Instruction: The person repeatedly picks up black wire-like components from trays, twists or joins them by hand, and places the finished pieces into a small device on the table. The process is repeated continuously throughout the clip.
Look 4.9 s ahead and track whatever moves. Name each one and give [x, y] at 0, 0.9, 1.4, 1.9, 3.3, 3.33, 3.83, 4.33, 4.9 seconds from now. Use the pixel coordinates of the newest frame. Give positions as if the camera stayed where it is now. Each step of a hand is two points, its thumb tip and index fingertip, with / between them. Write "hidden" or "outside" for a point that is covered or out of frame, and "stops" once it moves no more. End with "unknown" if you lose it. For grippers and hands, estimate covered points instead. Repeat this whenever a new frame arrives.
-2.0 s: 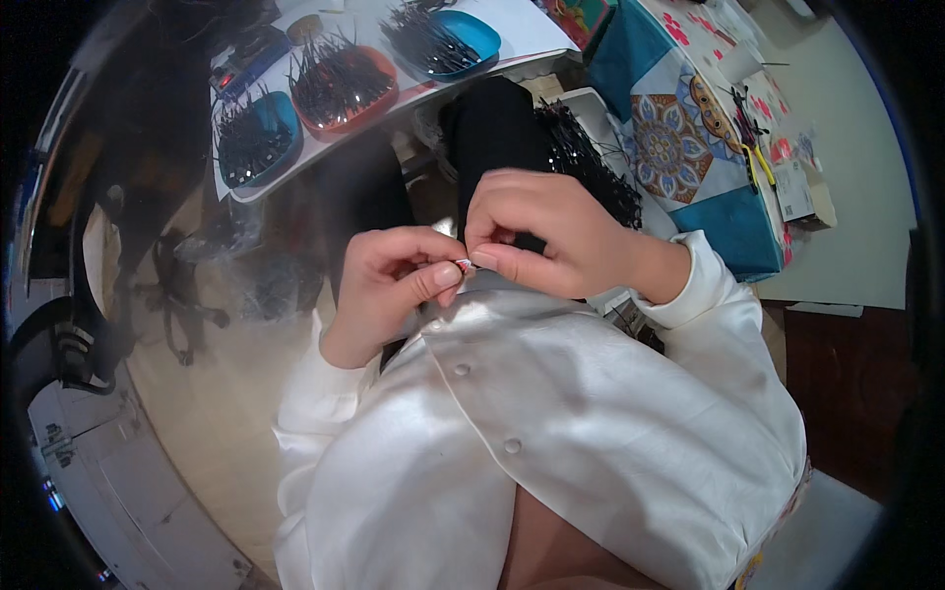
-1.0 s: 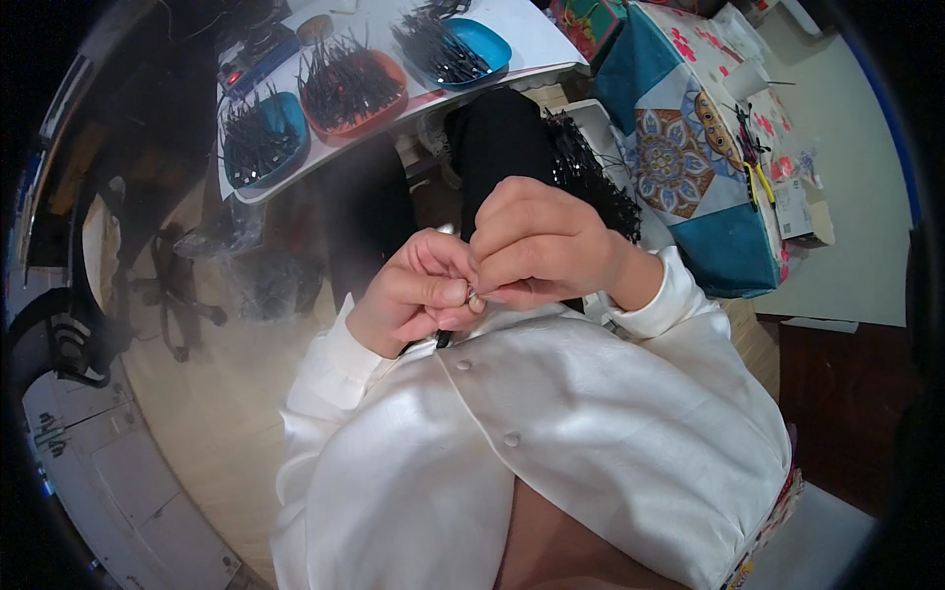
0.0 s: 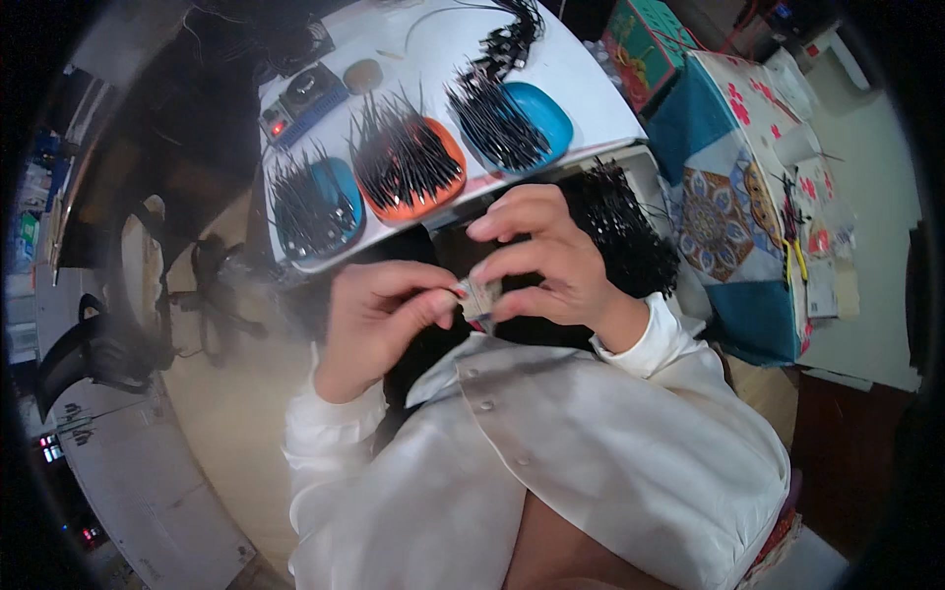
black multi-connector cable assembly: [456, 294] [378, 237] [378, 239] [393, 244] [411, 153] [439, 167] [816, 254] [614, 207] hidden
left hand: [450, 293]/[456, 282] [352, 72]/[350, 68] [353, 70]/[352, 66] [276, 103]/[276, 103] [398, 148]/[392, 143] [425, 152]/[418, 146] [511, 246]/[515, 229] [349, 266]/[352, 260] [308, 190]/[299, 202]
right hand: [495, 313]/[487, 271] [463, 233]/[446, 212] [466, 234]/[450, 220] [465, 236]/[450, 223] [447, 258]/[439, 194] [447, 271]/[438, 209] [798, 258]/[779, 241] [604, 210]/[616, 213] [479, 179]/[486, 178]

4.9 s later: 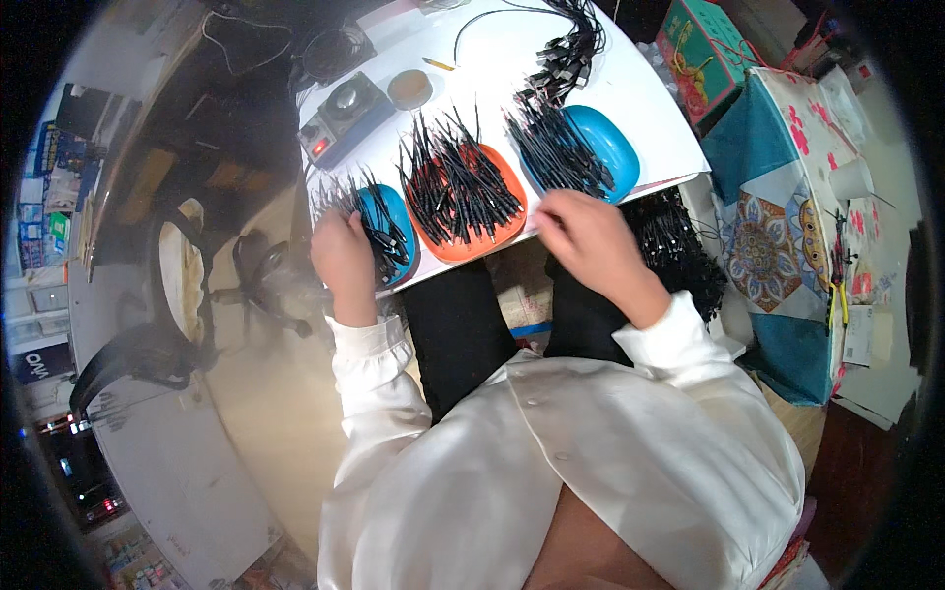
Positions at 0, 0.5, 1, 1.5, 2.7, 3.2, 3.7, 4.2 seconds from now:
bunch of short black connector cables: hidden [361, 237] [474, 296] [493, 305] [515, 339] [516, 341] [528, 330] [534, 298]
left hand: [356, 212]/[346, 224] [358, 239]/[368, 232] [452, 286]/[469, 278] [482, 306]/[497, 293] [503, 322]/[519, 322] [505, 328]/[522, 334] [524, 336]/[534, 321] [526, 305]/[536, 291]
right hand: [540, 219]/[546, 217] [468, 180]/[482, 176] [495, 327]/[509, 315] [510, 336]/[529, 324] [533, 315]/[532, 301] [530, 324]/[523, 309] [538, 325]/[538, 313] [548, 286]/[536, 286]

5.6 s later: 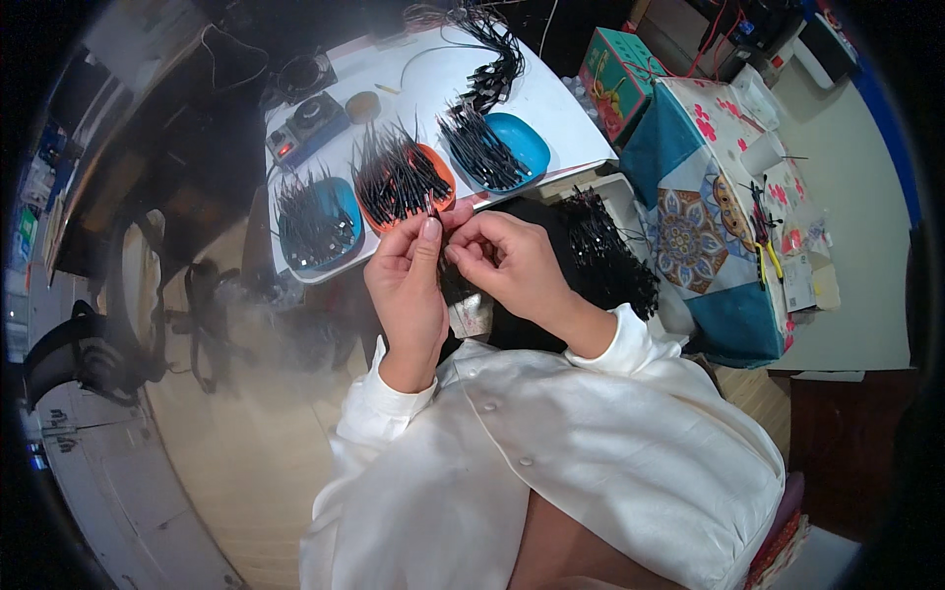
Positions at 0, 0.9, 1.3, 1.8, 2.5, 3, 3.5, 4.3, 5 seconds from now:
bunch of short black connector cables: [437, 224] [448, 242] [456, 247] [469, 244] [442, 213] [430, 219] [436, 169] [465, 250] [472, 255]
long black USB cable: hidden hidden hidden hidden [506, 89] [509, 76] [447, 239] [470, 287] [479, 257]
left hand: [427, 222]/[441, 210] [445, 241]/[461, 236] [452, 249]/[467, 246] [465, 251]/[480, 246] [440, 215]/[452, 213] [428, 221]/[443, 221] [428, 137]/[447, 141] [462, 254]/[478, 248] [472, 257]/[485, 254]
right hand: [454, 252]/[462, 242] [471, 228]/[467, 228] [479, 221]/[472, 222] [473, 221]/[465, 229] [508, 84]/[519, 95] [507, 77]/[510, 87] [474, 326]/[484, 318] [478, 231]/[473, 226] [490, 249]/[494, 243]

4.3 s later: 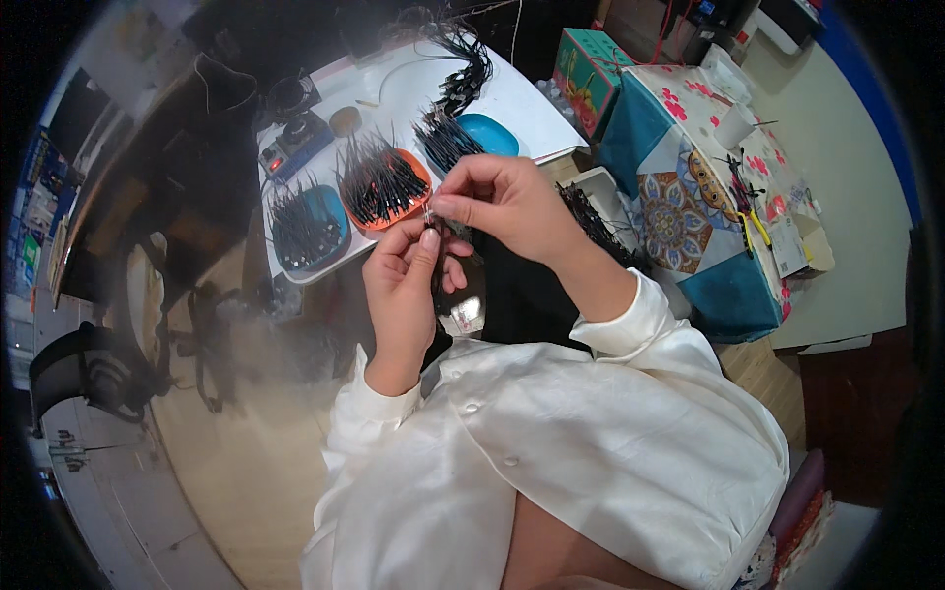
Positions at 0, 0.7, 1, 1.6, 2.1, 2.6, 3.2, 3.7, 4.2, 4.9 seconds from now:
bunch of short black connector cables: [431, 226] [439, 231] [437, 234] [446, 237] [461, 270] [498, 332] [513, 339] [503, 320] [484, 294] [462, 308]
long black USB cable: [439, 260] [446, 232] [445, 234] [451, 237] [469, 271] [504, 334] [518, 343] [507, 323] [487, 296] [466, 311]
left hand: [430, 231]/[445, 226] [439, 232]/[452, 230] [434, 238]/[447, 236] [448, 244]/[451, 238] [454, 271]/[472, 266] [490, 331]/[510, 325] [507, 350]/[518, 335] [498, 329]/[510, 322] [482, 297]/[496, 300] [462, 314]/[470, 318]
right hand: [439, 205]/[436, 202] [455, 223]/[458, 218] [459, 228]/[459, 222] [461, 235]/[459, 226] [484, 260]/[478, 253] [525, 326]/[501, 307] [526, 326]/[516, 321] [509, 303]/[504, 308] [484, 282]/[483, 274] [513, 229]/[509, 228]

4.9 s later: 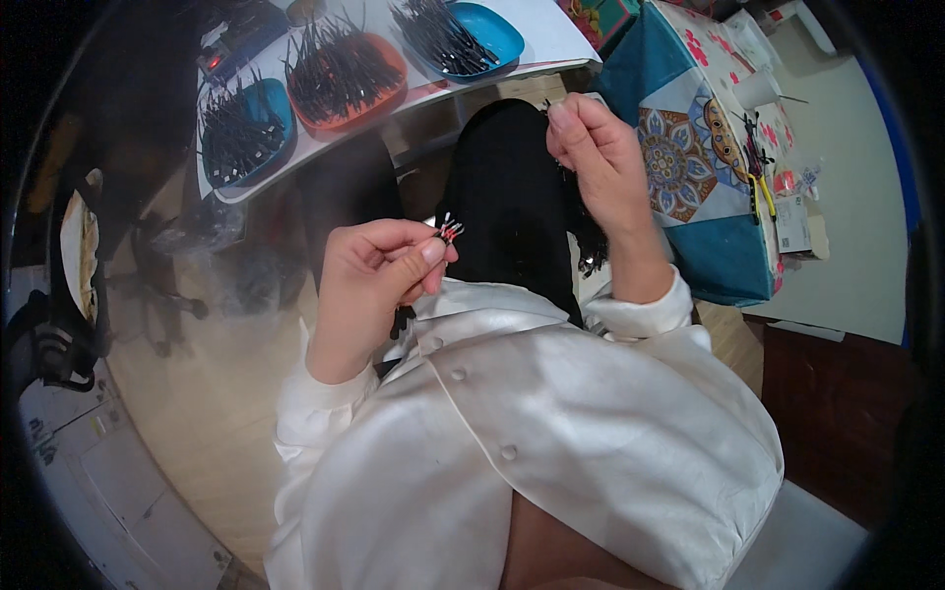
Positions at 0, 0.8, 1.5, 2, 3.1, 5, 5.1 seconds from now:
bunch of short black connector cables: [444, 236] [477, 253] [475, 254] [453, 279] [452, 290] [432, 238] [430, 237]
long black USB cable: [449, 240] [477, 256] [475, 257] [458, 283] [455, 295] [456, 247] [455, 246]
left hand: [444, 244]/[454, 249] [468, 269]/[472, 261] [465, 267]/[471, 256] [442, 289]/[460, 284] [440, 294]/[452, 276] [432, 242]/[430, 231] [431, 241]/[430, 230]
right hand: [525, 134]/[516, 132] [498, 257]/[505, 240] [499, 262]/[501, 244] [488, 294]/[475, 254] [487, 285]/[481, 268] [511, 208]/[511, 202] [524, 194]/[523, 190]

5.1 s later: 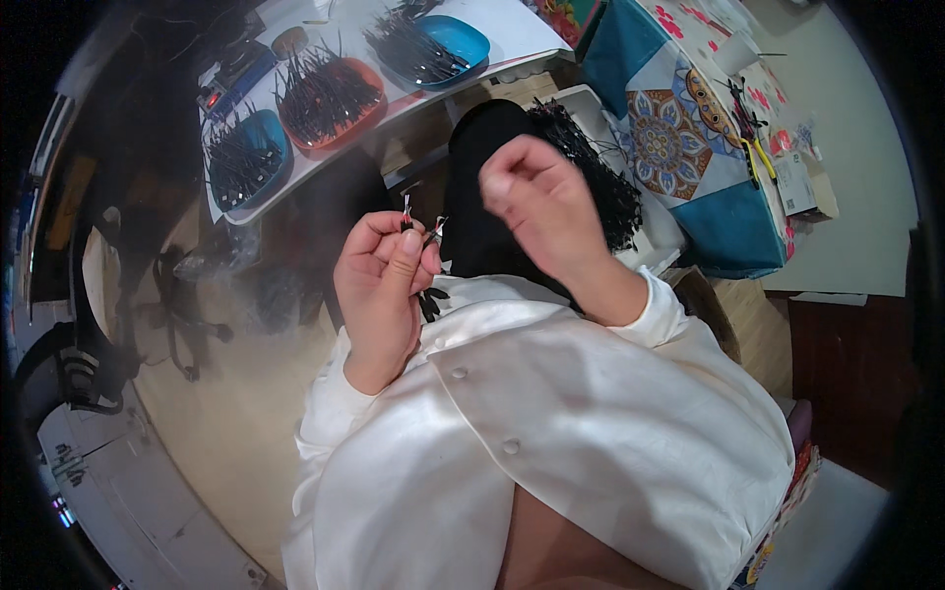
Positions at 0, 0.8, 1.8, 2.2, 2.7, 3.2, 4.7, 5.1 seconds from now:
bunch of short black connector cables: [409, 230] [441, 224] [439, 234] [310, 213] [363, 212] [351, 234] [378, 177] [330, 87]
long black USB cable: [433, 236] [460, 230] [450, 238] [739, 92] [867, 152] hidden hidden hidden
long black USB cable: hidden hidden hidden hidden hidden hidden [495, 96] [379, 178]
left hand: [410, 233]/[409, 224] [439, 233]/[439, 221] [433, 230]/[435, 220] [318, 219]/[323, 213] [369, 225]/[376, 217] [350, 240]/[363, 237] [375, 185]/[393, 181] [308, 36]/[342, 36]
right hand: [489, 178]/[488, 175] [477, 226]/[475, 221] [465, 250]/[466, 244] [798, 115]/[788, 113] [871, 167]/[870, 168] [601, 51]/[600, 51] [489, 66]/[497, 82] [433, 259]/[436, 248]

